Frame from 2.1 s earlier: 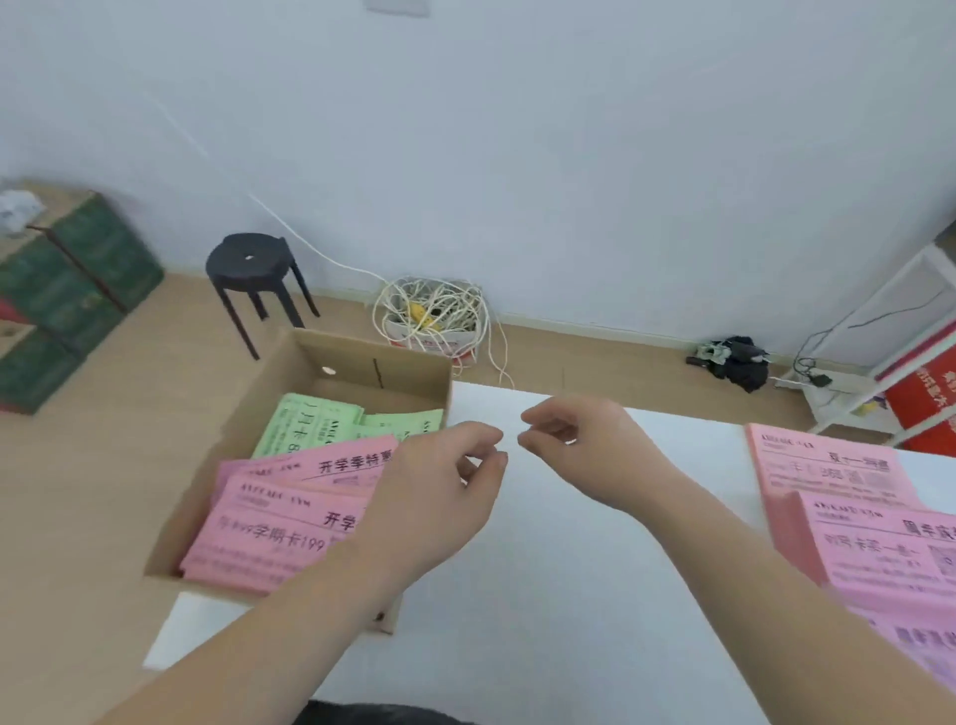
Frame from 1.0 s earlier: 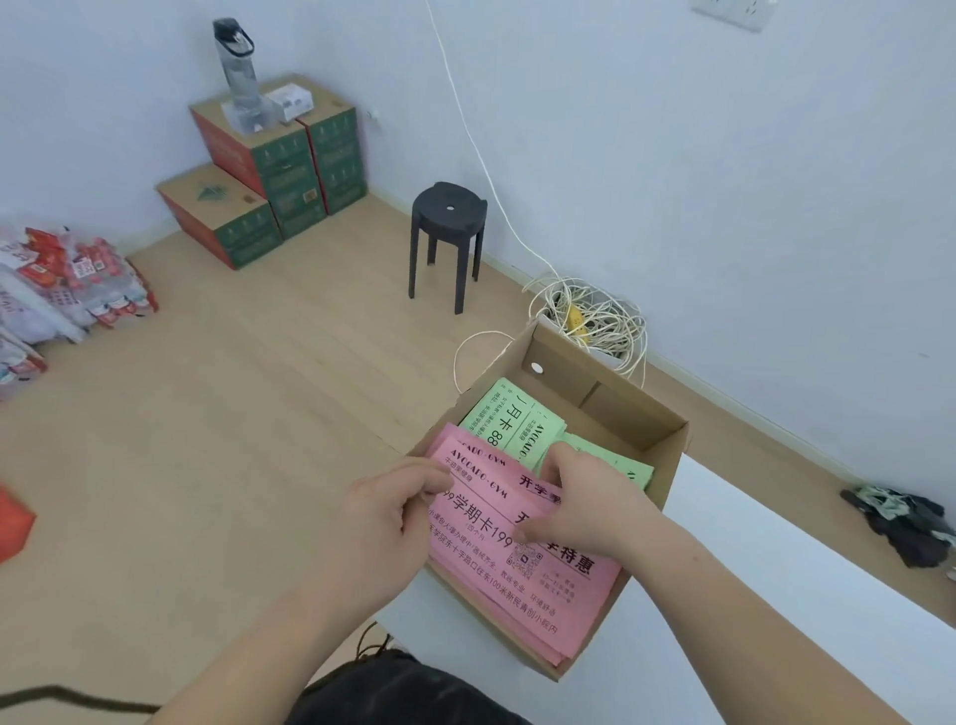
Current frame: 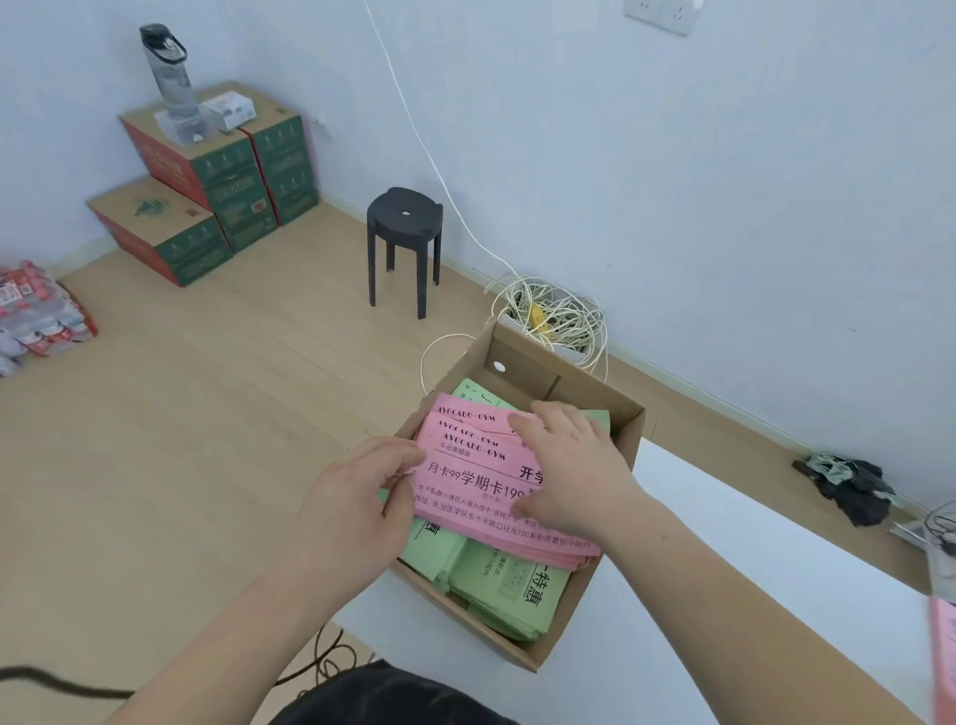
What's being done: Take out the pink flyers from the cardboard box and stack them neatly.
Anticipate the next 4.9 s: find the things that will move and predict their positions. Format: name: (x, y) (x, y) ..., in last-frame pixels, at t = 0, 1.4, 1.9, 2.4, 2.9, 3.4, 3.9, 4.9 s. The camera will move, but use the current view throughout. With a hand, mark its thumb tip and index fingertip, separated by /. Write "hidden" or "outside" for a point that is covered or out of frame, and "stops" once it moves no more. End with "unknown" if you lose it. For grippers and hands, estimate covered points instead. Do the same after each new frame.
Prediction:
bunch of pink flyers: (500, 490) (489, 488) (789, 542) (796, 703) (789, 688) (761, 683) (770, 699) (818, 669)
left hand: (403, 482)/(425, 465) (420, 464)/(436, 444) (707, 464)/(718, 463) (738, 619)/(740, 627) (718, 606)/(689, 612) (680, 591)/(706, 584) (707, 606)/(720, 598) (708, 612)/(735, 616)
right hand: (510, 507)/(510, 408) (517, 461)/(512, 460) (768, 494)/(767, 478) (797, 678)/(803, 674) (822, 682)/(830, 675) (765, 652)/(771, 626) (703, 712)/(749, 599) (884, 722)/(878, 686)

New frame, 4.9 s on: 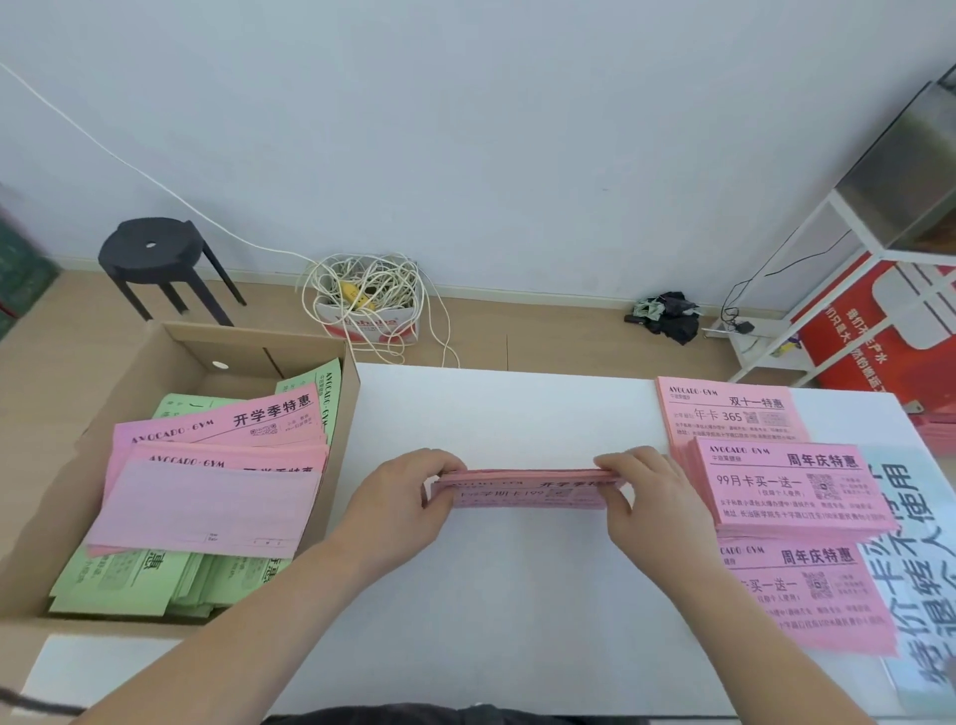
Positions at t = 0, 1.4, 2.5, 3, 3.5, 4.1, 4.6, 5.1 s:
bunch of pink flyers: (527, 487) (533, 475) (809, 473) (798, 472) (784, 477) (839, 483) (717, 476) (717, 476)
folded pale pink paper form: (206, 507) (206, 507) (206, 507) (206, 507) (206, 507) (206, 507) (206, 507) (235, 484)
left hand: (448, 489)/(466, 480) (438, 490)/(478, 457) (728, 442)/(735, 425) (773, 494)/(734, 445) (757, 513)/(742, 464) (689, 480)/(689, 448) (292, 510)/(310, 492) (58, 557)/(76, 547)
right hand: (609, 495)/(596, 471) (612, 500)/(591, 463) (928, 470)/(917, 429) (811, 474)/(873, 442) (807, 533)/(843, 448) (724, 487)/(724, 414) (339, 450)/(339, 428) (176, 553)/(200, 476)

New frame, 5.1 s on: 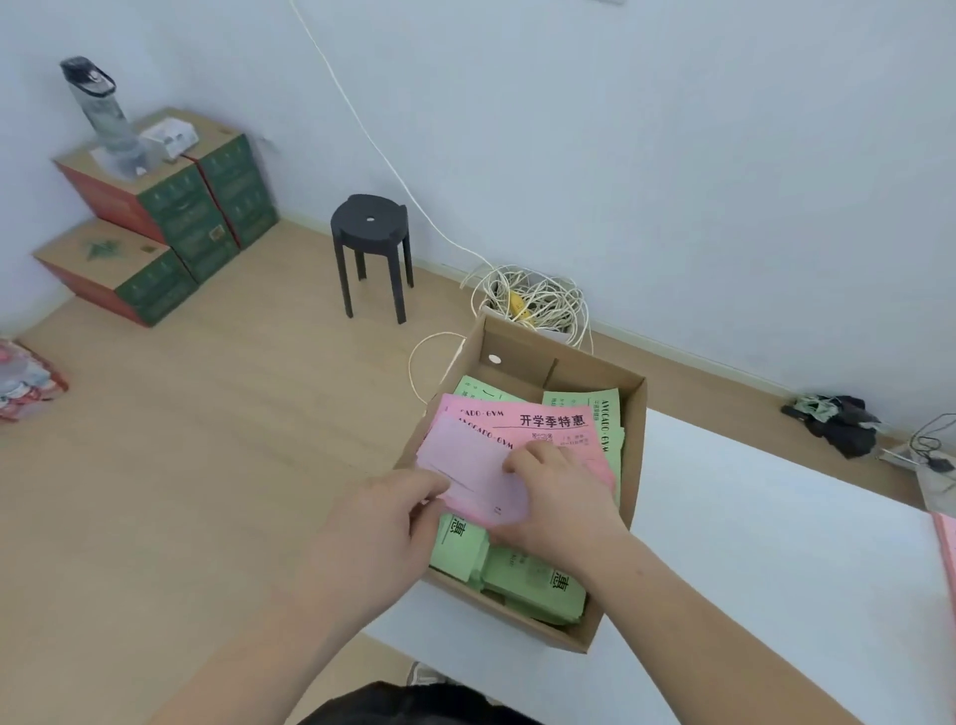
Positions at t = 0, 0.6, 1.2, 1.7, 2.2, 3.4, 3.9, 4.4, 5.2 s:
folded pale pink paper form: (485, 471) (502, 475) (529, 459) (567, 458) (555, 440) (524, 470) (550, 514) (551, 462) (547, 481)
left hand: (431, 504)/(449, 501) (439, 508)/(454, 521) (446, 506)/(458, 516) (482, 453)/(474, 427) (588, 491)/(590, 467) (410, 461)/(432, 459) (466, 478)/(472, 473) (512, 465)/(521, 482) (517, 468)/(526, 486)
right hand: (488, 530)/(503, 463) (520, 540)/(516, 526) (526, 489)/(552, 499) (559, 454)/(603, 473) (568, 421)/(558, 468) (500, 511)/(507, 468) (565, 457)/(548, 435) (583, 426)/(583, 421) (581, 480)/(554, 487)

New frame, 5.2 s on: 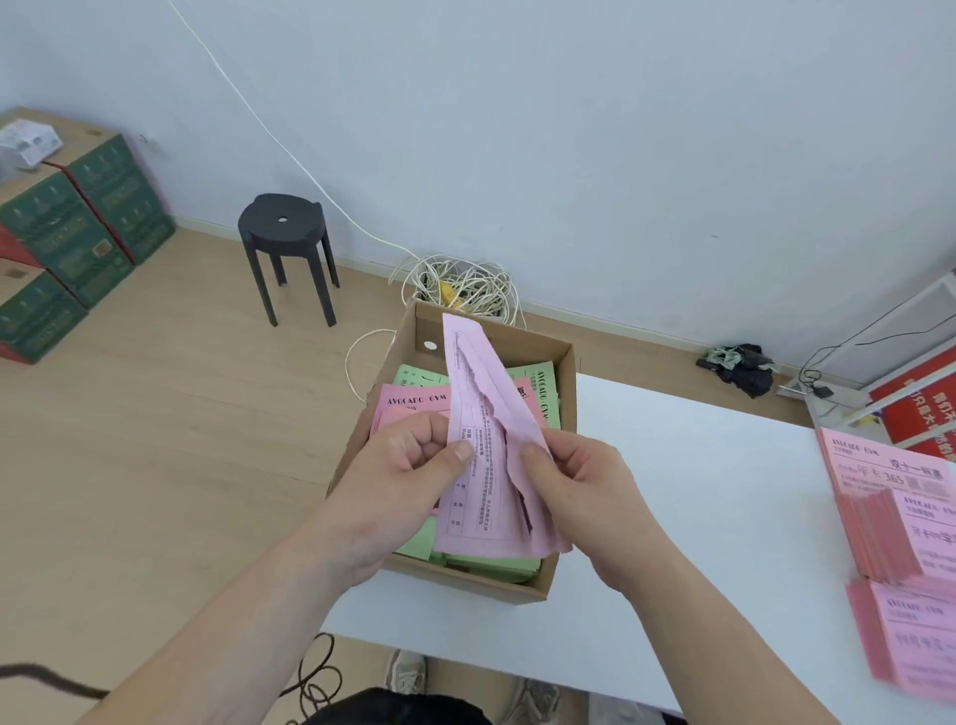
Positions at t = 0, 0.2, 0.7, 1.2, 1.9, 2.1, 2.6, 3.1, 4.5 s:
folded pale pink paper form: (493, 448) (514, 464) outside outside (464, 716) (464, 716) (464, 716) hidden hidden
bunch of pink flyers: (418, 419) (418, 419) (418, 419) (418, 419) (418, 419) (418, 419) (418, 419) (468, 464) (484, 489)
left hand: (464, 443)/(474, 457) (454, 460)/(470, 465) (553, 718)/(609, 723) outside outside outside (386, 498)/(400, 495) (434, 506)/(438, 417) (427, 426)/(413, 451)
right hand: (525, 443)/(501, 455) (573, 455)/(536, 474) (600, 699)/(597, 667) outside (473, 703)/(480, 698) outside (510, 526)/(495, 516) (479, 499)/(482, 422) (507, 447)/(509, 446)

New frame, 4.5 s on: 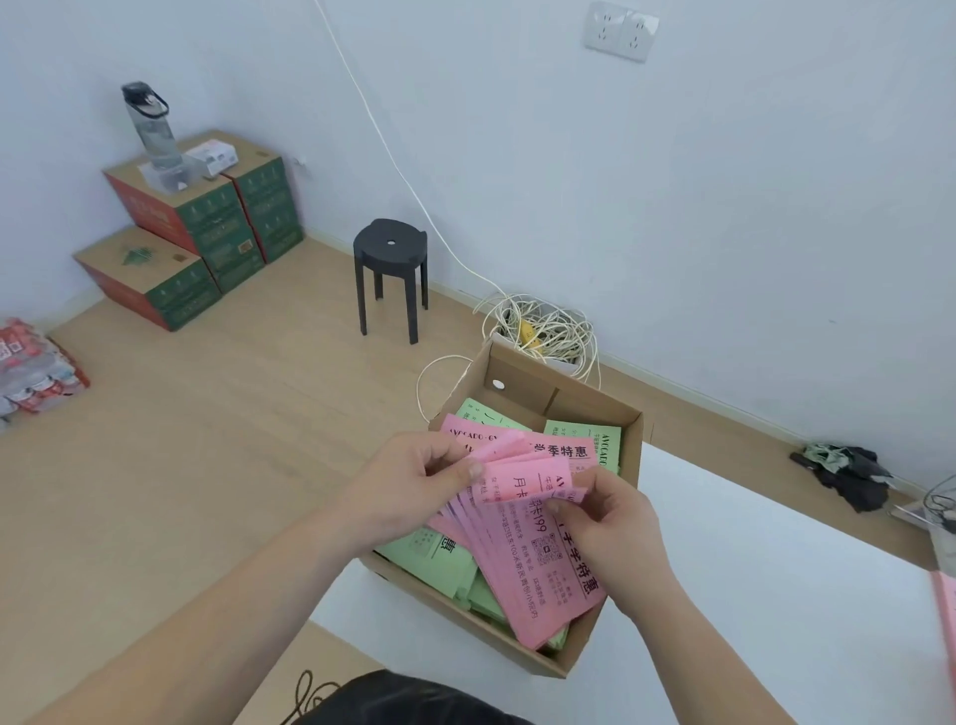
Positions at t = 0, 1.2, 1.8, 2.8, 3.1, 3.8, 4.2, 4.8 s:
bunch of pink flyers: (523, 541) (523, 555) (531, 552) (521, 562) (519, 567) (518, 570) (519, 568) (528, 566)
left hand: (480, 466)/(461, 487) (441, 544)/(481, 561) (471, 494)/(465, 442) (482, 519)/(507, 496) (461, 502)/(479, 495) (451, 495)/(455, 460) (460, 504)/(451, 465) (458, 536)/(464, 510)
right hand: (554, 504)/(556, 504) (540, 534)/(541, 502) (536, 500)/(543, 504) (514, 526)/(523, 471) (527, 528)/(541, 497) (516, 538)/(514, 507) (511, 526)/(515, 513) (524, 527)/(510, 487)

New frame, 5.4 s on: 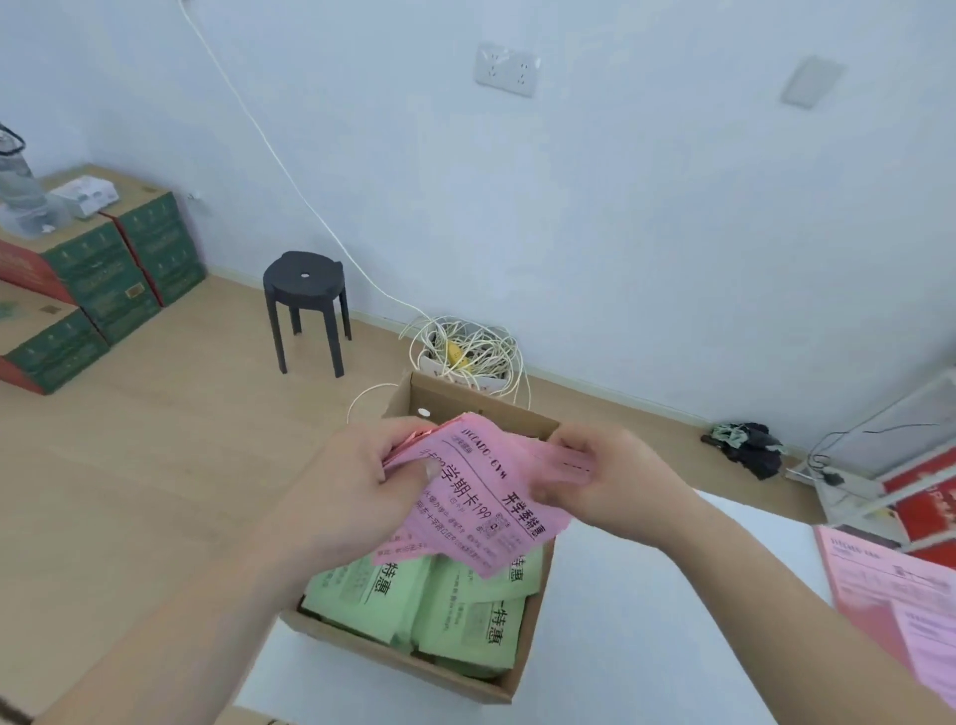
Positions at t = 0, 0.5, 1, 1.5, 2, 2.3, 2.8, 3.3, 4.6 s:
bunch of pink flyers: (481, 493) (744, 558) (725, 642) (706, 593) (703, 600) (708, 597) (799, 598) (921, 613) outside
left hand: (429, 459)/(458, 450) (680, 512)/(724, 515) (655, 630)/(661, 612) (636, 591)/(647, 560) (677, 567)/(655, 560) (676, 563)/(659, 561) (703, 559)/(725, 554) (811, 592)/(832, 583) outside/(953, 628)
right hand: (534, 492)/(553, 477) (776, 631)/(763, 568) (763, 667)/(780, 634) (753, 617)/(754, 597) (780, 598)/(777, 598) (745, 633)/(774, 614) (879, 634)/(891, 580) outside outside

